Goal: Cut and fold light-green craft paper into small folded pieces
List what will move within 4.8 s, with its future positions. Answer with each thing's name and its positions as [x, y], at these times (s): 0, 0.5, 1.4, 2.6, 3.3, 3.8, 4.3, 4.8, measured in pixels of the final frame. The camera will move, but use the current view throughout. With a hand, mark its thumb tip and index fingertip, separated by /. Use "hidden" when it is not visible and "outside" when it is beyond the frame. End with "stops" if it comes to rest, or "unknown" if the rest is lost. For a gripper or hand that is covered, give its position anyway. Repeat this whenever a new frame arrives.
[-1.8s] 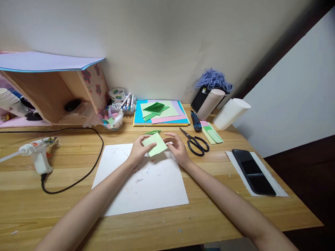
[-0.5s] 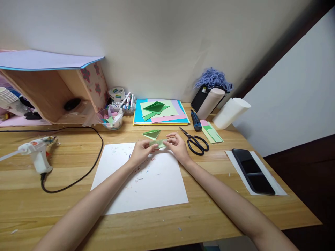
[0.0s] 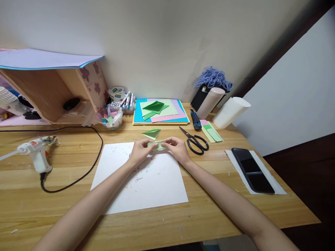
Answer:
left hand: [158, 145]/[157, 145] [158, 145]/[157, 145] [158, 143]/[159, 145] [158, 143]/[158, 146] [159, 145]/[158, 147] [153, 141]/[153, 143] [152, 139]/[153, 139] [156, 143]/[155, 138]
right hand: [162, 144]/[162, 143] [162, 143]/[162, 142] [159, 148]/[158, 148] [161, 144]/[159, 150] [161, 145]/[161, 146] [167, 140]/[167, 141] [164, 146]/[160, 146] [164, 144]/[171, 146]

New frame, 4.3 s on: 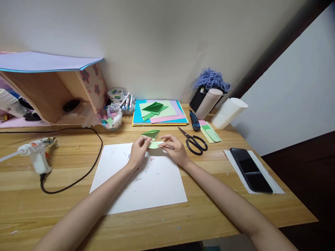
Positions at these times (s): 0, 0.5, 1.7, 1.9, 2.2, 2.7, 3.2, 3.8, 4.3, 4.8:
small light-green paper square: [155, 145] [155, 143] [147, 153] [148, 153] stops
left hand: [151, 139]/[153, 140] [155, 144]/[154, 138] [144, 162]/[145, 163] [143, 159]/[142, 161] [143, 158]/[140, 160] [143, 158]/[139, 161] [143, 159]/[144, 156] [142, 159]/[144, 156] [143, 159]/[147, 157] [147, 161]/[148, 159]
right hand: [163, 146]/[159, 146] [163, 145]/[170, 146] [154, 158]/[156, 158] [154, 156]/[157, 157] [154, 156]/[158, 157] [155, 155]/[158, 156] [155, 156]/[154, 155] [156, 159]/[156, 163] [162, 156]/[160, 161] [156, 159]/[154, 160]

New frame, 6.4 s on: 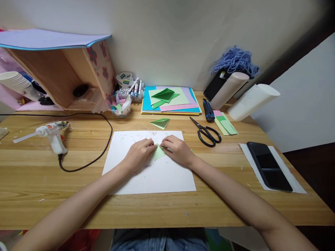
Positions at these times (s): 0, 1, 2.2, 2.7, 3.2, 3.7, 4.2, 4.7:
left hand: [153, 149]/[157, 148] [156, 149]/[157, 147] [153, 145]/[149, 143] [154, 145]/[152, 144] [147, 136]/[149, 135] [146, 138]/[150, 128] [146, 137]/[145, 134] [154, 146]/[154, 144]

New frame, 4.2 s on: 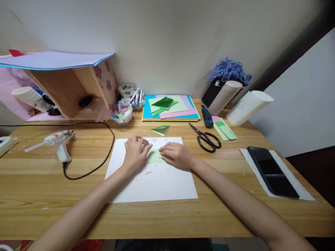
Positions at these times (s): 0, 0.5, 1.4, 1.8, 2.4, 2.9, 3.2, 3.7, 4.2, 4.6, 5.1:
left hand: [147, 144]/[146, 141] [155, 152]/[154, 151] [159, 159]/[158, 155] [158, 158]/[158, 156] [156, 158]/[156, 159] [152, 164]/[150, 165] [153, 166]/[152, 166] [153, 166]/[159, 164] [154, 162]/[155, 164] [152, 153]/[147, 160] [157, 156]/[154, 154]
right hand: [163, 157]/[161, 157] [164, 157]/[161, 157] [164, 157]/[161, 157] [164, 157]/[161, 157] [163, 158]/[159, 158] [164, 158]/[160, 158] [163, 157]/[159, 157] [159, 152]/[159, 154] [159, 159]/[160, 152] [159, 162]/[159, 151] [161, 156]/[164, 154]

